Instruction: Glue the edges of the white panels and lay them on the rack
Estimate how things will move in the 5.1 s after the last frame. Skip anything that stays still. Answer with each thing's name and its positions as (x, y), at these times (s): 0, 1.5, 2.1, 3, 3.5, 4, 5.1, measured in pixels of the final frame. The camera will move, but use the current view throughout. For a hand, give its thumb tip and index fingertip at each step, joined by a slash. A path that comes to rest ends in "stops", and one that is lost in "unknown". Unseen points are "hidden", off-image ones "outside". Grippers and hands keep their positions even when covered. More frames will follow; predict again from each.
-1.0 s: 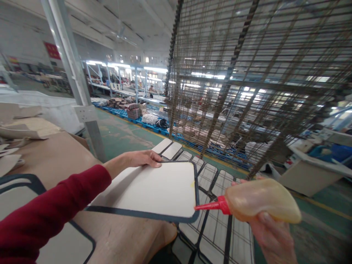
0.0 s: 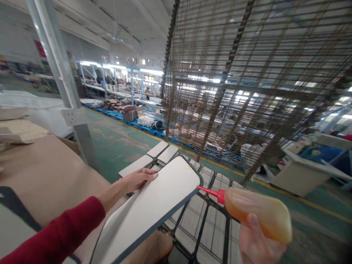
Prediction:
glue bottle with red nozzle: hidden (224, 203) (220, 210) (216, 217) (202, 215) (219, 208) (237, 214)
white panel with dark edging: (150, 205) (146, 210) (148, 210) (159, 191) (159, 177) (158, 190) (155, 206)
left hand: (160, 176)/(162, 179) (153, 177)/(153, 181) (156, 172)/(154, 177) (162, 162)/(158, 165) (160, 154)/(155, 157) (159, 165)/(157, 168) (159, 179)/(159, 182)

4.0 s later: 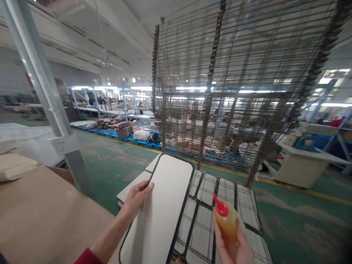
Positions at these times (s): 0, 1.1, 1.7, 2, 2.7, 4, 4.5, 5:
glue bottle with red nozzle: (226, 220) (243, 225) (253, 215) (267, 206) (263, 212) (215, 225) (215, 222) (229, 218)
white panel with dark edging: (159, 211) (157, 231) (157, 228) (144, 247) (138, 263) (166, 226) (169, 228) (172, 232)
left hand: (158, 183)/(156, 186) (159, 199)/(159, 202) (152, 205)/(155, 203) (149, 212)/(154, 212) (152, 214)/(158, 215) (154, 222)/(151, 212) (157, 227)/(155, 217) (166, 198)/(164, 203)
right hand: (237, 217)/(227, 212) (247, 226)/(252, 217) (258, 211)/(253, 206) (270, 205)/(267, 193) (267, 217)/(255, 190) (223, 222)/(217, 219) (224, 219)/(218, 216) (228, 221)/(243, 212)

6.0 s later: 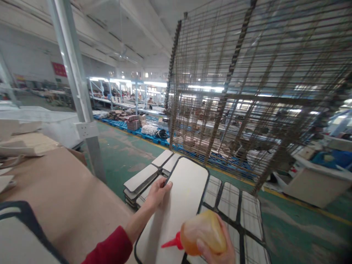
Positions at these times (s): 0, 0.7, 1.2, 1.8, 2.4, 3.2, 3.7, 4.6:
glue bottle with red nozzle: (201, 234) (221, 211) (225, 214) (218, 211) (216, 207) (216, 208) (225, 210) hidden
white panel with dark edging: (175, 211) (176, 208) (176, 208) (175, 209) (171, 208) (155, 206) (171, 211) (175, 220)
left hand: (175, 182)/(171, 186) (172, 199)/(168, 194) (172, 198)/(167, 193) (168, 203)/(168, 196) (168, 203)/(168, 197) (168, 197)/(169, 196) (172, 178)/(165, 184) (179, 183)/(173, 186)
right hand: (206, 226)/(218, 209) (229, 209)/(222, 206) (234, 211)/(226, 209) (227, 209)/(221, 207) (224, 204)/(218, 202) (221, 205)/(216, 203) (228, 205)/(229, 199) unknown

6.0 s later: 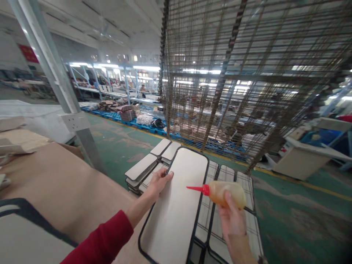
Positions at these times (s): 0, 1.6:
glue bottle with red nozzle: (224, 194) (236, 214)
white panel with dark edging: (176, 205) (200, 207)
left hand: (177, 172)/(172, 175) (197, 175)/(189, 178)
right hand: (227, 191)/(229, 188) (240, 215)/(238, 205)

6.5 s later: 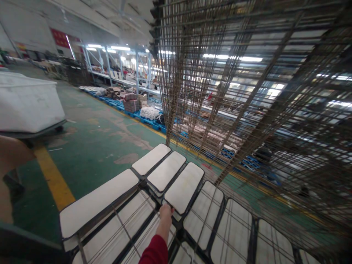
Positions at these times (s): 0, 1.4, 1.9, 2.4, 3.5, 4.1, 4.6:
white panel with dark edging: (184, 188) hidden hidden (184, 199) stops

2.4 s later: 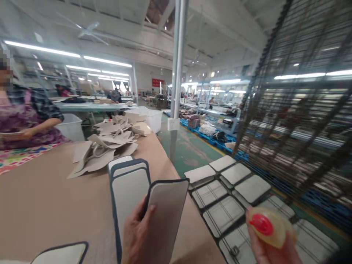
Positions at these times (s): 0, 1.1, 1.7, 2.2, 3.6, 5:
white panel with dark edging: (164, 224) outside outside (201, 250) (191, 241) (188, 226)
left hand: (154, 204)/(153, 198) outside outside outside (249, 230)/(256, 234) (228, 201)/(233, 203)

